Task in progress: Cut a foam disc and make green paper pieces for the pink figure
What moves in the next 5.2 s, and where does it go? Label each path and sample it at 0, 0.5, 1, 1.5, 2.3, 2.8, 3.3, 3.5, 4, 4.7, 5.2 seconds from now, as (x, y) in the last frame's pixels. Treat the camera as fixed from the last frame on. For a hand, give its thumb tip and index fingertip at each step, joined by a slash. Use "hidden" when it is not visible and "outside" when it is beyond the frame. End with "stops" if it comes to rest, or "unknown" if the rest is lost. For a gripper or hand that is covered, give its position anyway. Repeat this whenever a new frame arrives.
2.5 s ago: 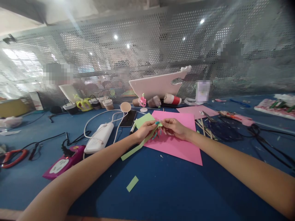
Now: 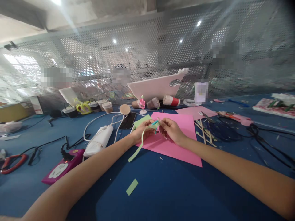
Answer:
long light green paper strip: (142, 138) (177, 143) (164, 121) (172, 122) (180, 126) (179, 122) (160, 117) (159, 121) (163, 121) (173, 119) (169, 120)
left hand: (156, 126)/(154, 125) (158, 125)/(155, 129) (155, 122)/(151, 126) (157, 123)/(155, 128) (159, 125)/(160, 129) (160, 126)/(159, 130) (159, 124)/(159, 120) (158, 123)/(158, 119) (155, 122)/(156, 121) (156, 123)/(155, 117) (156, 122)/(155, 118)
right hand: (159, 120)/(162, 127) (157, 123)/(160, 128) (159, 123)/(158, 125) (158, 120)/(159, 126) (157, 122)/(159, 125) (157, 123)/(164, 126) (163, 115)/(165, 125) (163, 114)/(162, 125) (159, 117)/(163, 128) (160, 120)/(161, 128) (158, 120)/(161, 127)

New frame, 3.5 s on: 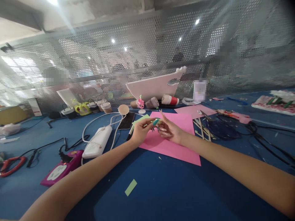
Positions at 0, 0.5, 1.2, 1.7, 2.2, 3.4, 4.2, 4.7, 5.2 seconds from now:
long light green paper strip: (157, 120) (161, 121) (171, 118) (167, 120) (161, 124) (167, 121) (167, 120) (171, 122) (163, 126)
right hand: (161, 114)/(160, 125) (157, 117)/(162, 128) (158, 120)/(160, 127) (156, 120)/(159, 126) (155, 121)/(156, 128) (154, 122)/(159, 127) (160, 118)/(161, 124) (159, 118)/(158, 125) (155, 127)/(160, 129)

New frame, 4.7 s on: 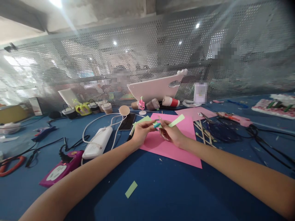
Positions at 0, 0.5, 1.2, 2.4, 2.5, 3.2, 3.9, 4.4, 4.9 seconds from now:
long light green paper strip: (172, 123) (164, 127) (162, 125) (162, 124) (161, 126) (165, 129) (167, 128) (168, 125) (170, 124)
left hand: (157, 126)/(155, 121) (154, 124)/(154, 121) (154, 124)/(152, 117) (155, 123)/(155, 132) (156, 124)/(155, 132) (155, 123)/(156, 122) stops
right hand: (160, 119)/(159, 127) (156, 128)/(161, 130) (155, 129)/(153, 130) (154, 128)/(156, 131) (153, 129)/(156, 132) (155, 127)/(153, 129) (158, 124)/(159, 127) (160, 122)/(163, 128) (161, 121)/(163, 127)

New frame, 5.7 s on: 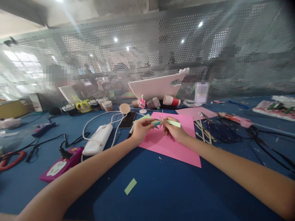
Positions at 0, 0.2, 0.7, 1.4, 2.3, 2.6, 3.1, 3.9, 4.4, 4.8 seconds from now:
long light green paper strip: (170, 122) (169, 122) (163, 122) (161, 123) (163, 123) (163, 124) (165, 124) (166, 123) stops
right hand: (162, 119)/(163, 125) (163, 117)/(163, 123) (161, 123)/(164, 113) (159, 122)/(164, 128) (160, 123)/(161, 124) (160, 125)/(159, 125) (158, 124)/(158, 125) (158, 126)/(158, 124) (159, 120)/(162, 124) (159, 120)/(161, 124)

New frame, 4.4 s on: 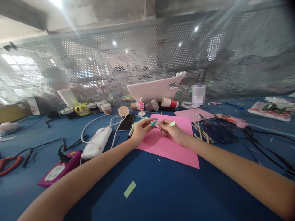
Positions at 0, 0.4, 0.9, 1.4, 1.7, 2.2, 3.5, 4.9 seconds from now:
long light green paper strip: (165, 125) (166, 125) (166, 125) (165, 126) (162, 125) (157, 126) stops
left hand: (155, 124)/(155, 120) (155, 125)/(155, 121) (154, 125)/(152, 119) (153, 124)/(151, 121) (151, 124)/(151, 120) (149, 125)/(149, 118) (156, 127)/(157, 122) (154, 124)/(154, 122)
right hand: (158, 122)/(161, 126) (158, 122)/(160, 126) (158, 122)/(161, 127) (158, 122)/(161, 128) (159, 122)/(160, 128) (157, 128)/(155, 126) (156, 127)/(154, 127) (157, 128)/(160, 125)

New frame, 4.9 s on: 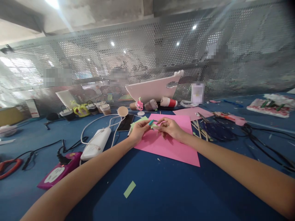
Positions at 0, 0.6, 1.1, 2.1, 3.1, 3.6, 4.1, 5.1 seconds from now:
left hand: (153, 124)/(153, 122) (154, 125)/(153, 124) (153, 124)/(152, 123) (154, 127)/(156, 127) (152, 125)/(153, 124) (150, 123)/(152, 119) (149, 126)/(152, 115) (151, 129)/(155, 123)
right hand: (156, 128)/(159, 124) (155, 130)/(156, 130) (155, 130)/(157, 131) (156, 131)/(152, 131) (154, 130)/(151, 132) (154, 130)/(150, 129) (157, 126)/(154, 128) (154, 129)/(152, 134)

